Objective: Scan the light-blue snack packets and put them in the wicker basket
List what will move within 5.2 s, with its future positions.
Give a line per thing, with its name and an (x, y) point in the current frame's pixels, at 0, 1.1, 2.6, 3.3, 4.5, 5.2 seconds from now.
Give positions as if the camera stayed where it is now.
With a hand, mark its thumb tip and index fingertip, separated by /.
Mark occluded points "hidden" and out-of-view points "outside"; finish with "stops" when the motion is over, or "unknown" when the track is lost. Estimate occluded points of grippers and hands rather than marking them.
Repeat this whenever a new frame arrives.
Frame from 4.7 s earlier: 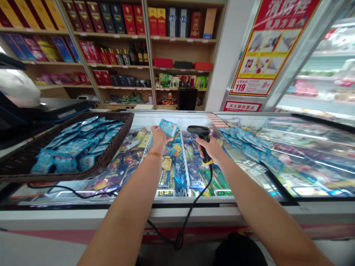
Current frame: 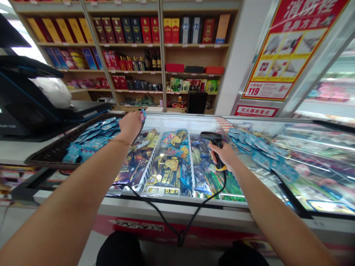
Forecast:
black corded barcode scanner: (216, 146) (215, 145) (211, 146) (252, 139) (231, 138) (211, 142)
light-blue snack packet: (143, 115) (182, 141) (182, 131) (211, 129) hidden hidden
left hand: (140, 116)/(140, 119) (184, 141)/(180, 138) (181, 136)/(178, 132) (212, 131)/(207, 129) (182, 122)/(181, 120) unknown
right hand: (206, 144)/(213, 146) (205, 145)/(212, 148) (202, 149)/(210, 151) (241, 138)/(248, 142) (219, 137)/(226, 140) (203, 142)/(209, 145)

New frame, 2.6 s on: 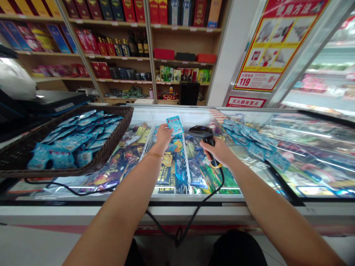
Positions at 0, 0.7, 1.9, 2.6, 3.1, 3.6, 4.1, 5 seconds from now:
black corded barcode scanner: (207, 140) (250, 131) (228, 130) (207, 136) stops
light-blue snack packet: (175, 125) (206, 121) hidden hidden hidden hidden hidden hidden
light-blue snack packet: hidden hidden hidden hidden (122, 102) (164, 121) (178, 124) (178, 123)
left hand: (174, 130)/(171, 126) (207, 124)/(202, 121) (174, 115)/(173, 112) unknown
right hand: (198, 144)/(206, 146) (238, 130)/(245, 134) (216, 130)/(223, 133) (199, 136)/(205, 139) (199, 137)/(204, 139) (199, 137)/(204, 138) (198, 139)/(204, 140) (198, 141)/(203, 143)

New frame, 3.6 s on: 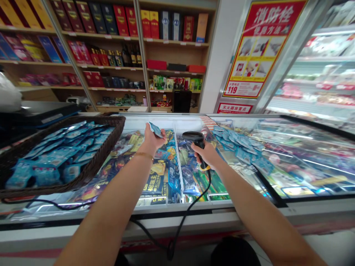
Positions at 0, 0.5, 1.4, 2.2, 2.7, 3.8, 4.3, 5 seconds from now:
black corded barcode scanner: (198, 144) (196, 145) (196, 146) (289, 147) (269, 145) (195, 145) (197, 145) (200, 142)
light-blue snack packet: (156, 130) (169, 133) (170, 132) (235, 133) hidden hidden hidden hidden
light-blue snack packet: hidden hidden hidden hidden hidden hidden (96, 112) (163, 134)
left hand: (151, 124)/(159, 126) (173, 133)/(168, 134) (169, 137)/(167, 134) (237, 132)/(234, 128) (224, 132)/(220, 128) (89, 131)/(88, 130) (95, 115)/(98, 114) (160, 129)/(162, 133)
right hand: (189, 145)/(194, 146) (188, 147)/(194, 148) (189, 149)/(194, 151) (274, 145)/(282, 149) (255, 143)/(264, 148) (186, 146)/(191, 148) (187, 146)/(194, 147) (192, 142)/(197, 145)

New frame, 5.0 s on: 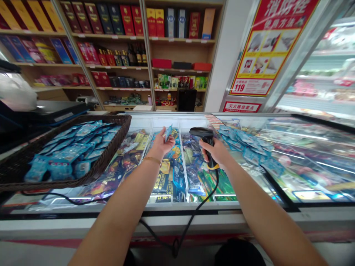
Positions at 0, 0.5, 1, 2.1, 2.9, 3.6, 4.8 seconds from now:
black corded barcode scanner: (206, 141) (205, 142) (204, 142) (200, 145) (219, 137) (314, 158) (203, 145)
light-blue snack packet: (168, 133) (170, 135) (177, 136) (172, 131) (177, 131) (250, 137) hidden
left hand: (165, 128)/(167, 131) (167, 130)/(171, 132) (173, 132)/(172, 129) (174, 134)/(170, 132) (176, 134)/(171, 131) (253, 136)/(250, 133) (98, 132)/(88, 131)
right hand: (198, 142)/(203, 144) (196, 143)/(202, 145) (196, 144)/(202, 146) (192, 149)/(197, 150) (210, 136)/(216, 140) (296, 154)/(306, 160) (194, 145)/(200, 148)

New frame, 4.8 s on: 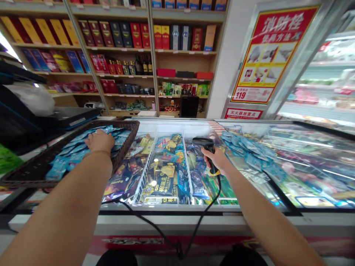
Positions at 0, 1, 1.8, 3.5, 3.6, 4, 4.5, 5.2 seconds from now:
black corded barcode scanner: (207, 150) (206, 151) (206, 151) (305, 155) (307, 157) (277, 152) (208, 143) (208, 151)
light-blue snack packet: hidden hidden (181, 138) (250, 137) (254, 139) hidden hidden hidden
right hand: (200, 150)/(205, 153) (198, 152)/(203, 154) (198, 153)/(204, 155) (289, 152)/(298, 158) (291, 154)/(300, 161) (263, 148)/(270, 153) (200, 144)/(205, 146) (201, 153)/(204, 153)

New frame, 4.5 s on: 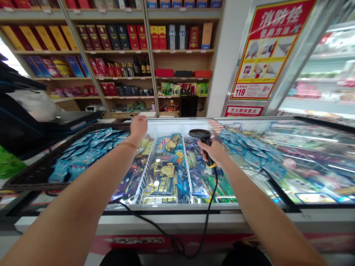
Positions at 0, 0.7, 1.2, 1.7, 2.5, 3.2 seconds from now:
black corded barcode scanner: (205, 142) (206, 150) stops
light-blue snack packet: hidden hidden (150, 123) (181, 145) (182, 145) (173, 137)
left hand: (146, 121)/(147, 119) (118, 136)/(114, 138) (146, 126)/(152, 126) (178, 148)/(181, 147) (181, 152)/(177, 147) (177, 143)/(175, 143)
right hand: (197, 143)/(202, 145) (198, 152)/(202, 152) (198, 152)/(202, 152) (199, 152)/(204, 152) (199, 154)/(202, 154) (198, 155)/(202, 155)

